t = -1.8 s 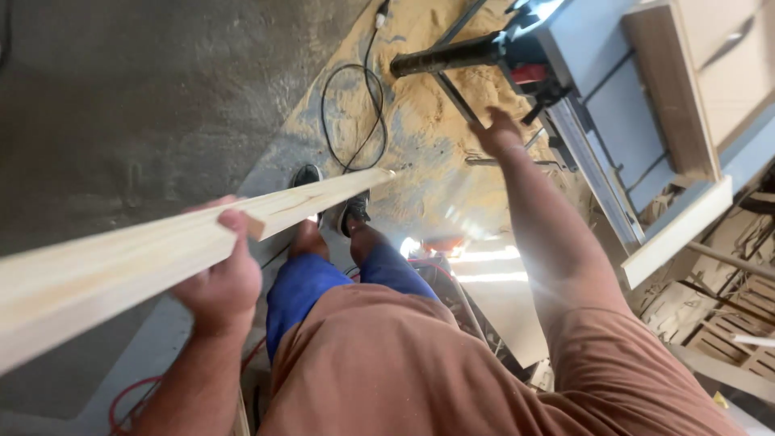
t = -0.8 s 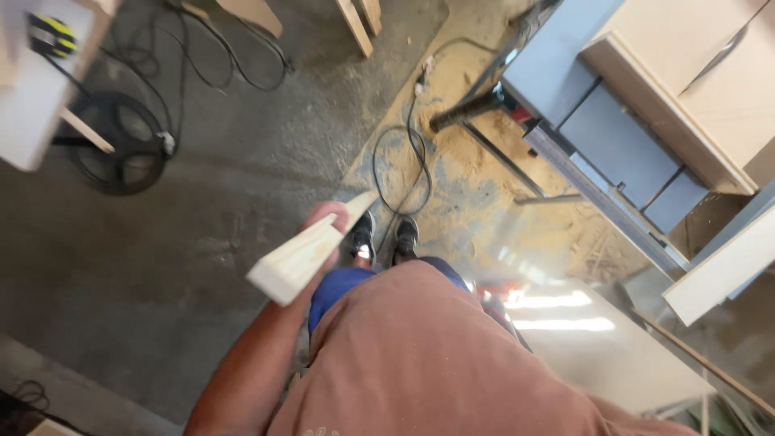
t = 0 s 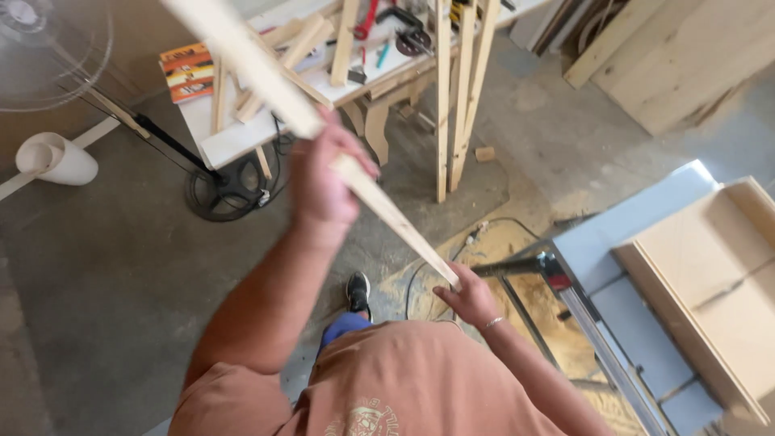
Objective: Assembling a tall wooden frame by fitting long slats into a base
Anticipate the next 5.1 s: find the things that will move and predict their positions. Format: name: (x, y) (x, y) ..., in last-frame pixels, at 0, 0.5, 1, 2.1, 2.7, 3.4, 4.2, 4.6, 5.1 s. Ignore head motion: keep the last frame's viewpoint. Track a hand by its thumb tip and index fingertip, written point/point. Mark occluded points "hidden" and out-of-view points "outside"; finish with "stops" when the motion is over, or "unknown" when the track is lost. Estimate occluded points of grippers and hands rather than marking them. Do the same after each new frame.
long notched pine slat: (333, 151) (181, 164) (63, 136) (209, 47) outside outside outside outside outside
wooden cross brace: (281, 69) (281, 69) (281, 69) (431, 160) (613, 316) (743, 343) outside outside outside
left hand: (335, 129)/(350, 156) (234, 165)/(266, 161) (91, 138)/(107, 129) (257, 94)/(271, 96) outside outside outside outside outside
right hand: (434, 292)/(443, 263) (328, 213)/(336, 202) (293, 134)/(295, 119) (412, 152)/(419, 157) (600, 304)/(610, 302) (726, 333)/(765, 336) outside outside outside

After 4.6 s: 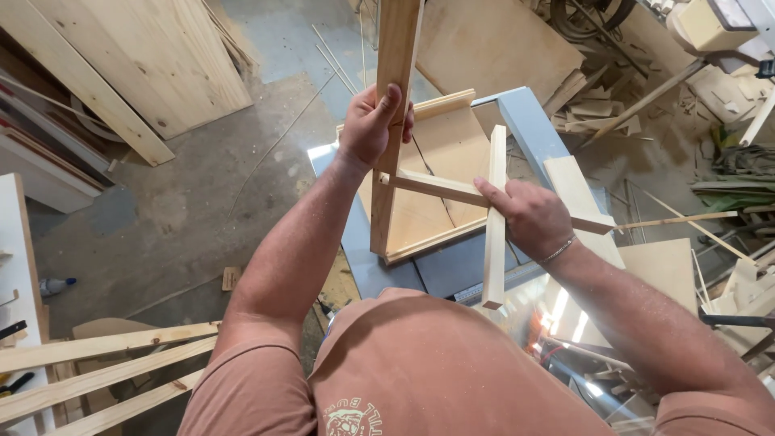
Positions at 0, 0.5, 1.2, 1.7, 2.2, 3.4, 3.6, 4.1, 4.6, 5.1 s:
long notched pine slat: (397, 58) (403, 60) (421, 76) (426, 76) (436, 77) (373, 77) (371, 71) (401, 72) (415, 79) (441, 89)
wooden cross brace: (496, 200) (486, 206) (502, 204) (504, 203) (505, 208) (480, 215) (483, 213) (488, 213) (486, 226) (495, 234)
left hand: (394, 88)/(402, 110) (397, 100)/(407, 120) (399, 200)/(401, 188) (403, 205)/(401, 197) (396, 216)/(397, 206) (359, 163)/(371, 190) (355, 158)/(374, 180) (364, 160)/(385, 177) (377, 160)/(389, 179) (401, 157)/(401, 181)
right hand: (505, 194)/(477, 180) (482, 207)/(464, 185) (497, 203)/(478, 184) (495, 203)/(477, 186) (509, 204)/(508, 178) (484, 229)/(498, 223) (487, 234)/(499, 229) (501, 235)/(510, 226) (502, 248)/(514, 245) (501, 257)/(518, 254)

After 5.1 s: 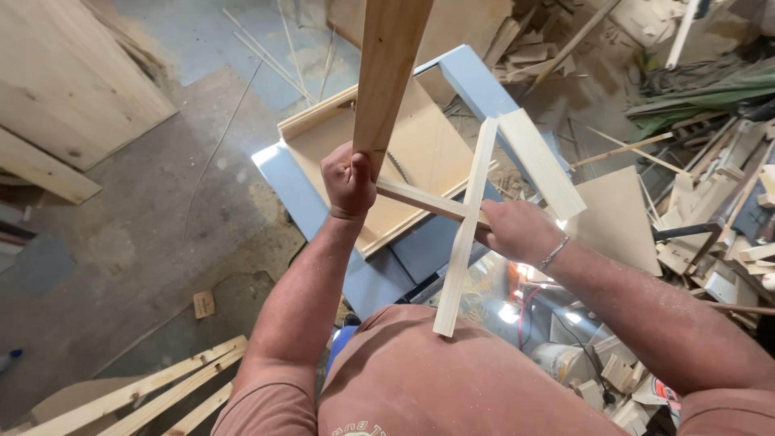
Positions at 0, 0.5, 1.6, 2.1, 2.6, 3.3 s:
long notched pine slat: (386, 73) (395, 61) (411, 37) (416, 19) (318, 27) (278, 52)
wooden cross brace: (471, 214) (474, 210) (455, 214) (460, 205) (423, 213) (411, 226)
left hand: (360, 156)/(364, 178) (347, 146)/(371, 168) (360, 183)/(344, 164) (342, 150)/(353, 155) (260, 121)/(307, 147) (256, 134)/(300, 152)
right hand: (479, 232)/(494, 225) (483, 227)/(495, 221) (450, 236)/(460, 230) (451, 221)/(469, 223) (422, 244)/(446, 239) (416, 248)/(439, 245)

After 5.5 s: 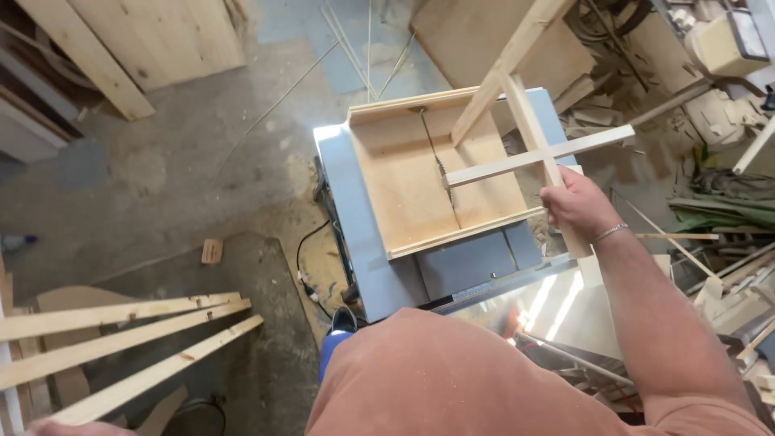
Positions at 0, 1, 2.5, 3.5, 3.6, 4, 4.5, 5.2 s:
long notched pine slat: (521, 42) (569, 6) (575, 16) (546, 35) (547, 28) (553, 21) (540, 28) (529, 29)
wooden cross brace: (542, 154) (564, 143) (564, 140) (545, 139) (545, 138) (544, 142) (534, 145) (527, 136)
long notched pine slat with dark knot: (109, 400) outside (537, 13) (503, 38) (500, 38) (469, 38) (470, 42) (444, 35)
left hand: (75, 369)/(67, 377) outside (547, 16)/(522, 38) (510, 21)/(495, 41) (496, 59)/(484, 76) (453, 154)/(446, 141) (422, 132)/(445, 143) (416, 132)/(410, 146)
right hand: (542, 191)/(544, 190) (561, 178)/(553, 180) (562, 174)/(554, 175) (544, 173)/(539, 172) (543, 173)/(537, 172) (534, 162)/(556, 155) (512, 158)/(508, 133) (500, 149)/(510, 139)

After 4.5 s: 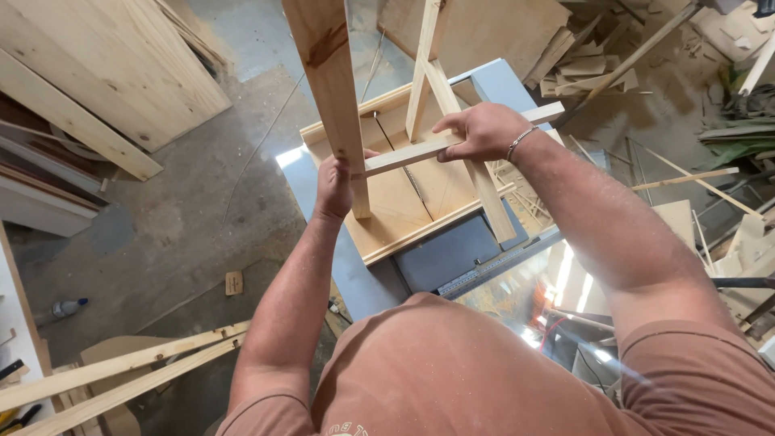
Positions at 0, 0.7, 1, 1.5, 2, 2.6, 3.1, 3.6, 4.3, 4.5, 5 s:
long notched pine slat: (431, 27) (423, 29) (418, 16) (430, 1) (438, 0) outside outside outside outside outside outside
wooden cross brace: (461, 139) (454, 132) (451, 127) (455, 132) (446, 137) (446, 136) (450, 143) (451, 139) stops
long notched pine slat with dark knot: (331, 73) (312, 74) (315, 67) (303, 63) (305, 50) (301, 41) (318, 47) (324, 38) (311, 47) (305, 43) (288, 38)
left hand: (336, 156)/(375, 157) (341, 154)/(347, 166) (348, 152)/(347, 165) (331, 137)/(362, 141) (325, 123)/(353, 136) (324, 111)/(357, 129) (325, 124)/(361, 131) (315, 144)/(347, 140) (305, 109)/(337, 126) (297, 119)/(335, 135) (300, 131)/(334, 142)
right hand: (441, 158)/(437, 132) (427, 151)/(441, 137) (427, 146)/(432, 109) (383, 162)/(405, 146) (373, 159)/(392, 143) stops

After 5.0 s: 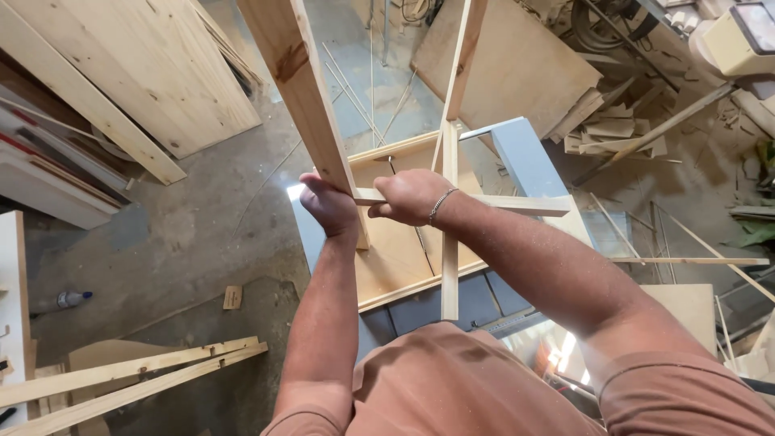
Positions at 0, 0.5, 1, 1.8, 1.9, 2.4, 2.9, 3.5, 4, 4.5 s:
long notched pine slat: (465, 55) (469, 45) (473, 21) (633, 76) (630, 72) (608, 72) (546, 125) (485, 202) (502, 163) (518, 118)
wooden cross brace: (451, 202) (449, 202) (451, 202) (430, 209) (429, 205) (439, 196) (431, 204) (470, 173) (437, 196) (430, 188)
long notched pine slat with dark knot: (303, 91) (300, 85) (292, 78) (391, 40) (391, 42) (403, 42) (376, 77) (406, 120) (398, 70) (394, 42)
long notched pine slat: (115, 396) (115, 396) (115, 396) (115, 396) (115, 396) (115, 396) (115, 396) (115, 396) (115, 396) outside
left hand: (302, 178)/(335, 191) (323, 194)/(347, 201) (326, 187)/(343, 202) (361, 104)/(376, 128) (364, 103)/(381, 127) (359, 200)/(367, 196) (367, 233)/(368, 232) (199, 283)/(207, 273) unknown
right hand: (369, 214)/(391, 200) (366, 194)/(384, 184) (451, 74)/(452, 64) (534, 127)/(565, 113) (531, 125)/(564, 111) (533, 112)/(569, 102) (440, 179)/(455, 146) (442, 151)/(439, 132) (406, 175)/(405, 134) (399, 166)/(395, 123)

